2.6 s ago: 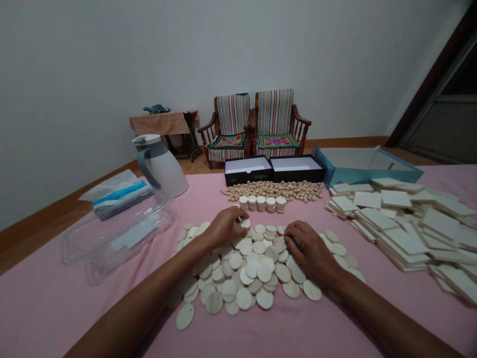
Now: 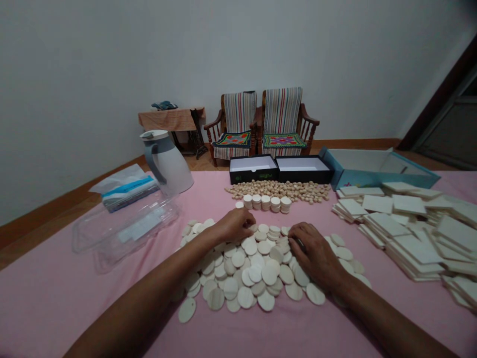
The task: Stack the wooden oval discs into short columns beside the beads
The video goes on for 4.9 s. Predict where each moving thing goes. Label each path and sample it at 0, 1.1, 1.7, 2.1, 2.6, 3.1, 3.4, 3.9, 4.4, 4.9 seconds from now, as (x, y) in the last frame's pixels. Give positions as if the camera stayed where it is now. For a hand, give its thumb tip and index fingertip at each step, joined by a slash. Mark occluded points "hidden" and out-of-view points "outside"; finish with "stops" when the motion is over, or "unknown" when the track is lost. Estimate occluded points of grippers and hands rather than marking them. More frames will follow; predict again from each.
wooden oval disc: (253, 228) (239, 202) (240, 203) (240, 203) (240, 203) hidden hidden hidden hidden hidden
wooden oval disc: hidden hidden hidden (234, 226) (235, 222) (238, 201) (239, 201) (239, 202) hidden hidden
wooden oval disc: hidden hidden hidden hidden hidden hidden hidden (241, 237) (235, 203) (239, 201)
left hand: (250, 234)/(255, 229) (242, 208)/(239, 204) (236, 214)/(235, 211) (232, 231)/(236, 224) (233, 229)/(234, 221) (238, 206)/(238, 200) (241, 207)/(240, 202) (238, 244)/(245, 233) (236, 207)/(235, 202) (241, 207)/(238, 197)

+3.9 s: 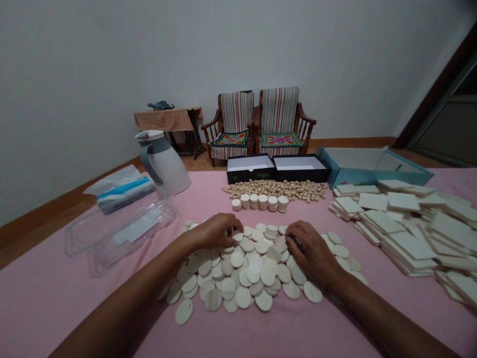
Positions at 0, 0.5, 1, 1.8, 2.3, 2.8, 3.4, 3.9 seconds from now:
wooden oval disc: (238, 237) (232, 202) (236, 201) (237, 201) (237, 201) hidden hidden hidden
wooden oval disc: hidden hidden hidden (246, 231) (246, 228) (234, 199) stops
left hand: (236, 244)/(243, 233) (233, 207)/(233, 202) (238, 207)/(235, 197) (235, 213)/(236, 207) (244, 233)/(246, 225) (237, 202)/(232, 199) (240, 220)/(239, 216) (242, 237)/(243, 230)

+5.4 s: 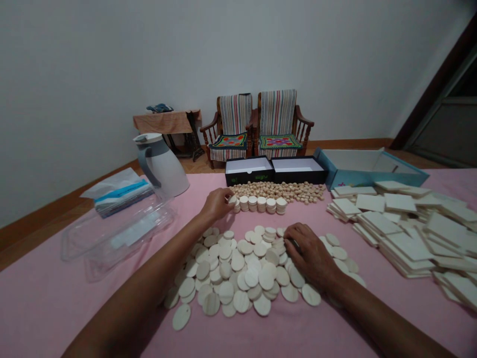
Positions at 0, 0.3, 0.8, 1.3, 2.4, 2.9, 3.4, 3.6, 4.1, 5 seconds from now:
left hand: (231, 203)/(234, 198) (236, 204)/(233, 199) (237, 204)/(233, 199) (261, 228)/(263, 230) (268, 243)/(273, 239) (243, 237)/(244, 244) (239, 246)/(244, 247) (237, 247)/(243, 249) (230, 243)/(238, 244) (233, 241)/(237, 241)
right hand: (288, 240)/(284, 242) (288, 241)/(284, 243) (288, 241)/(285, 243) (288, 240)/(283, 241) (284, 250)/(282, 247) (283, 251)/(276, 251) (279, 256)/(273, 254) (272, 256)/(267, 250) (255, 251)/(252, 243) (262, 244)/(256, 236)

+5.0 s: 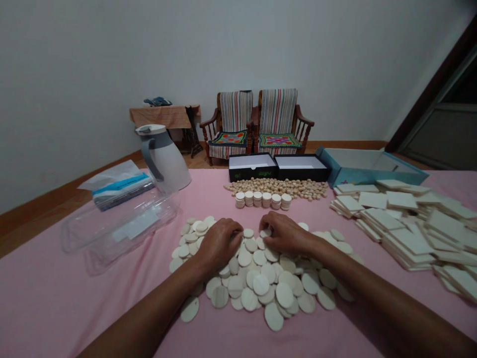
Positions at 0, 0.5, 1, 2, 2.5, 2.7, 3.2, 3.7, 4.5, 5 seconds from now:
wooden oval disc: (265, 233) (244, 219) (240, 216) hidden hidden hidden hidden hidden hidden hidden
wooden oval disc: hidden hidden (248, 233) (239, 215) (239, 212) (239, 212) (239, 212) (239, 212) hidden hidden
wooden oval disc: hidden hidden hidden hidden hidden hidden hidden (253, 233) (240, 212) (239, 212)
left hand: (239, 235)/(243, 235) (223, 227)/(232, 224) (231, 231)/(239, 232) (233, 231)/(241, 225) stops
right hand: (267, 238)/(262, 231) (248, 222)/(242, 215) (252, 227)/(245, 231) (244, 218)/(243, 213) (248, 221)/(247, 226) (246, 223)/(244, 228) (256, 234)/(245, 232) (260, 230)/(251, 230) (242, 216)/(240, 209) (251, 217)/(246, 220)

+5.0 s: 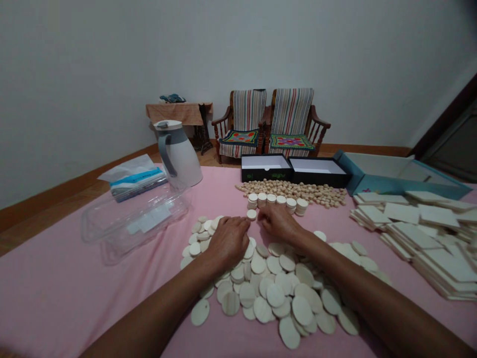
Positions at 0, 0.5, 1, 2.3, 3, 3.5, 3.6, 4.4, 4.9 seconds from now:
wooden oval disc: hidden hidden hidden hidden (277, 239) (277, 236) (276, 236) (263, 218) (252, 212)
right hand: (265, 220)/(259, 223) (265, 221)/(258, 213) (264, 222)/(254, 216) (282, 242)/(273, 240) (286, 234)/(282, 231) (287, 244)/(272, 233) (283, 242)/(271, 233) (264, 223)/(263, 216) (255, 215)/(257, 210)

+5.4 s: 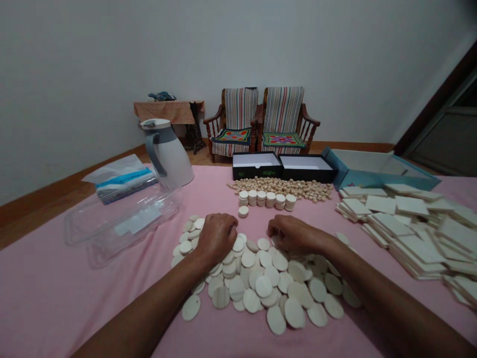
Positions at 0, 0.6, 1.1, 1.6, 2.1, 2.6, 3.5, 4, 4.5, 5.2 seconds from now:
wooden oval disc: (274, 240) (274, 226) (251, 211) (243, 208) (243, 208) (243, 208) (243, 208) hidden hidden hidden
wooden oval disc: hidden hidden hidden hidden hidden (261, 243) (254, 211) (243, 206) stops
left hand: (233, 228)/(238, 228) (233, 228)/(239, 227) (232, 229)/(237, 222) (233, 228)/(236, 212) (233, 230)/(243, 210) (233, 229)/(240, 209) (233, 229)/(239, 212) (233, 229)/(238, 209) stops
right hand: (281, 242)/(273, 238) (278, 231)/(273, 222) (254, 217)/(253, 209) (258, 215)/(253, 215) (254, 216)/(248, 218) (268, 241)/(259, 237) (258, 217)/(258, 212) (250, 209)/(252, 208) (253, 217)/(250, 219) (261, 252)/(250, 240)

